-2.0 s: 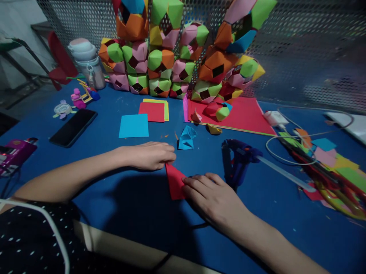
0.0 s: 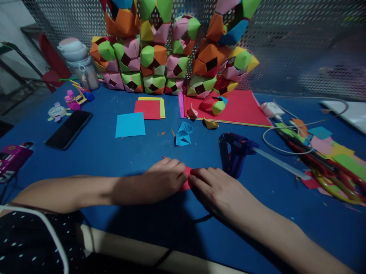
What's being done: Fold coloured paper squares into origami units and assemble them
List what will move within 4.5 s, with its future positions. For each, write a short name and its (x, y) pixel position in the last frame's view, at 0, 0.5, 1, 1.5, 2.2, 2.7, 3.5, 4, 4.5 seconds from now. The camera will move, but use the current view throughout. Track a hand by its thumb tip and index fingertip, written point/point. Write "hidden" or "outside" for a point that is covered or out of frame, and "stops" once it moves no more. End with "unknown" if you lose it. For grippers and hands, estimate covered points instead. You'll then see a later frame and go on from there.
red origami paper square: (187, 178) (188, 177) (199, 179) (199, 161) (190, 166) (188, 169) (180, 178) (179, 177) (177, 177)
left hand: (183, 179)/(183, 176) (172, 176)/(168, 175) (183, 176)/(193, 172) (183, 156)/(182, 157) (170, 155)/(175, 154) (167, 157)/(171, 160) (163, 158)/(168, 163) stops
right hand: (195, 184)/(190, 181) (217, 186)/(206, 183) (225, 179)/(217, 179) (212, 158)/(210, 163) (202, 164)/(212, 175) (199, 164)/(202, 165) (194, 180)/(188, 179) (193, 183)/(185, 181) (190, 186)/(184, 184)

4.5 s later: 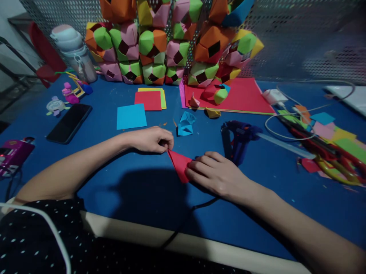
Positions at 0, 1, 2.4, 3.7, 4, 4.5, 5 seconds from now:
red origami paper square: (180, 165) (180, 166) (188, 168) (182, 165) (183, 165) (190, 150) (196, 149)
left hand: (164, 149)/(170, 153) (163, 150)/(169, 154) (175, 164)/(171, 163) (170, 161)/(165, 155) (185, 157)/(177, 151) (184, 144)/(179, 150) (182, 144)/(179, 142)
right hand: (193, 173)/(187, 172) (194, 177)/(186, 174) (209, 178)/(199, 170) (206, 170)/(207, 170) (206, 161)/(207, 166) (207, 151)/(210, 134) (207, 155)/(206, 135)

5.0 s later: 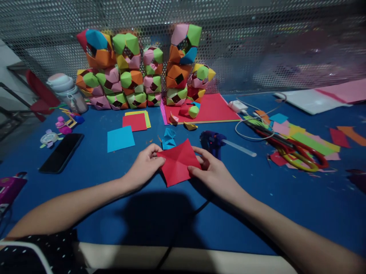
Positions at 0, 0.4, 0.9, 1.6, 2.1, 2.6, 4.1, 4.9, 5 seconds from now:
red origami paper square: (178, 162) (177, 167) (176, 179) (175, 183) (178, 179) (178, 168) (177, 185) (178, 176) (179, 175)
left hand: (165, 159)/(163, 158) (166, 166)/(166, 165) (161, 169)/(167, 170) (163, 173)/(162, 179) (171, 176)/(170, 174) (175, 168)/(177, 157) (167, 178)/(170, 183) (177, 170)/(178, 164) (178, 170)/(180, 162)
right hand: (188, 167)/(186, 149) (187, 167)/(182, 157) (186, 173)/(177, 159) (187, 180)/(177, 173) (192, 170)/(184, 158) (188, 163)/(189, 149) (191, 182)/(177, 172) (188, 169)/(185, 156) (188, 168)/(186, 155)

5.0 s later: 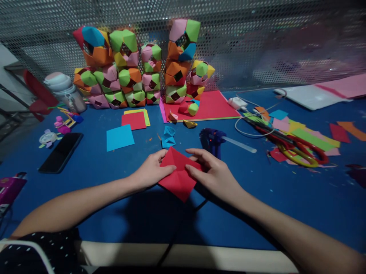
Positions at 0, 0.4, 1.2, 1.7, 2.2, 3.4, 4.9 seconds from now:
red origami paper square: (178, 173) (176, 163) (180, 173) (185, 184) (180, 178) (182, 184) (182, 177)
left hand: (178, 168)/(179, 159) (172, 159)/(171, 150) (178, 160)/(180, 158) (186, 173)/(186, 176) (183, 169)/(179, 170) (177, 169)/(183, 174) (174, 174)/(184, 167)
right hand: (188, 166)/(185, 153) (193, 154)/(192, 148) (190, 157)/(191, 150) (189, 163)/(191, 155) (184, 172)/(185, 159) (191, 171)/(184, 176) (188, 168)/(186, 172)

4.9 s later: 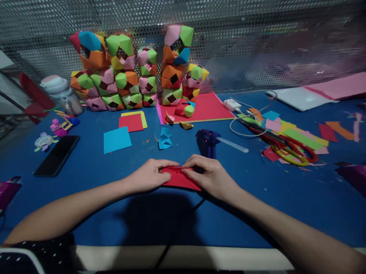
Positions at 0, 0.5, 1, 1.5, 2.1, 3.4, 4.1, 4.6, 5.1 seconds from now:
red origami paper square: (179, 178) (177, 176) (177, 176) (178, 175) (177, 178) (176, 187) (174, 171) (177, 168) (177, 175)
left hand: (171, 175)/(181, 168) (175, 166)/(179, 168) (178, 168)/(180, 168) (178, 171)/(177, 173) (177, 172)/(177, 175) (174, 178)/(176, 179) (172, 163)/(167, 164) (172, 165)/(167, 162) (174, 167)/(168, 165)
right hand: (185, 169)/(182, 173) (183, 166)/(182, 170) (184, 166)/(181, 169) (184, 166)/(180, 171) (183, 167)/(179, 172) (182, 172)/(181, 177) (178, 169)/(180, 156) (180, 164)/(179, 164) (182, 164)/(181, 166)

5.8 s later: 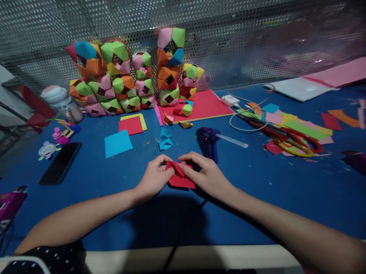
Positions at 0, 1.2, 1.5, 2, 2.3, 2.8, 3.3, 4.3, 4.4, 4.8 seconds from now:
left hand: (175, 169)/(174, 165) (178, 168)/(178, 168) (179, 166)/(177, 167) (182, 170)/(179, 166) (181, 166)/(178, 167) (177, 164)/(181, 167) (177, 164)/(180, 171) stops
right hand: (181, 166)/(178, 163) (179, 167)/(179, 164) (178, 168)/(178, 168) (181, 164)/(181, 168) (180, 171)/(178, 164) (185, 161)/(185, 165) (187, 166)/(182, 167) stops

